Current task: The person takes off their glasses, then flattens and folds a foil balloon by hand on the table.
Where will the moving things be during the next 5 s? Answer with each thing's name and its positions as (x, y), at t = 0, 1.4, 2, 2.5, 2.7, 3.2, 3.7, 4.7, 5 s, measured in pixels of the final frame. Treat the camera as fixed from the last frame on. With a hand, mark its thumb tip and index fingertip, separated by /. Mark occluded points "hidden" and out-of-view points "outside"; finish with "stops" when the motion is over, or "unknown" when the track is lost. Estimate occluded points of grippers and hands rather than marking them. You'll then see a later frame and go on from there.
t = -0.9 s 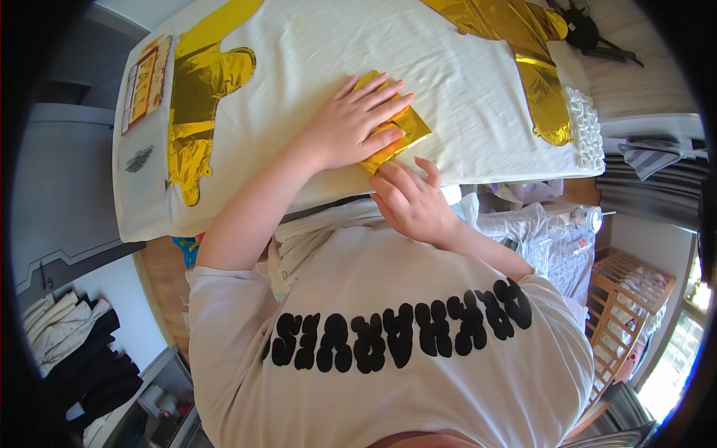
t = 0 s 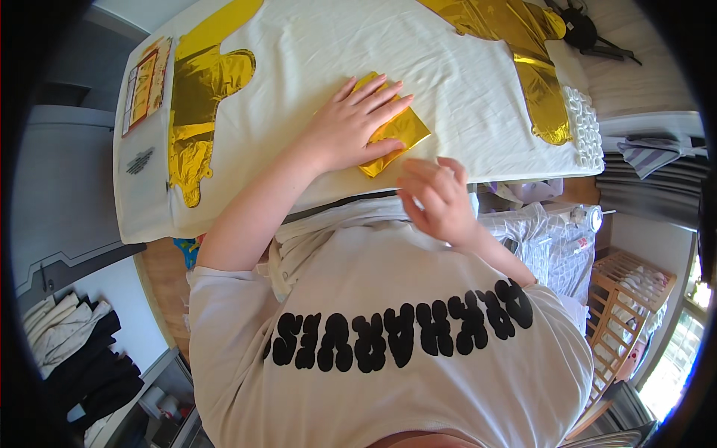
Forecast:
folded gold foil balloon: (385, 124) (382, 123) (371, 123) (367, 126) stops
left hand: (399, 146)/(409, 96) (381, 178)/(404, 96) (372, 171)/(342, 106) (363, 190)/(359, 157) (352, 189)/(356, 157) (362, 169)/(326, 116) (364, 176)/(323, 118) (345, 114)/(340, 93) (339, 113)/(328, 89)
right hand: (402, 193)/(398, 173) (411, 180)/(395, 153) (363, 147)/(347, 109) (366, 163)/(343, 96) (367, 172)/(345, 94) (374, 178)/(345, 93) (379, 184)/(355, 103) (379, 184)/(346, 102) (377, 183)/(345, 104)

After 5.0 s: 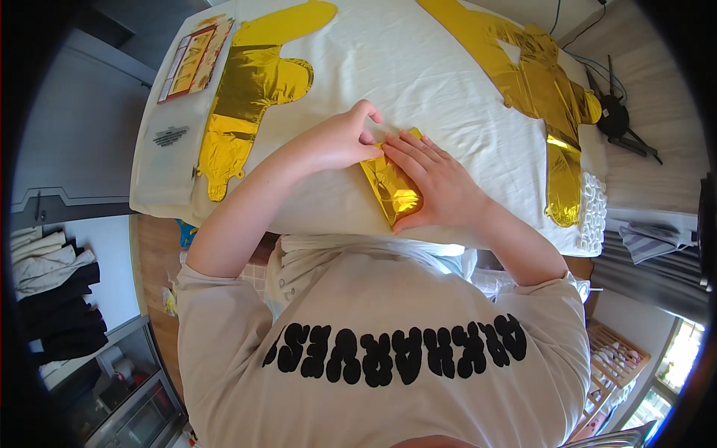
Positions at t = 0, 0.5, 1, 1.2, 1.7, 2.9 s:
folded gold foil balloon: (404, 177) (402, 179) (398, 180) (396, 180) (392, 178) (389, 177)
left hand: (380, 154)/(375, 126) (374, 151)/(362, 127) (362, 154)/(346, 139) (364, 172)/(352, 143) (379, 209)/(350, 146) (376, 225)/(347, 142)

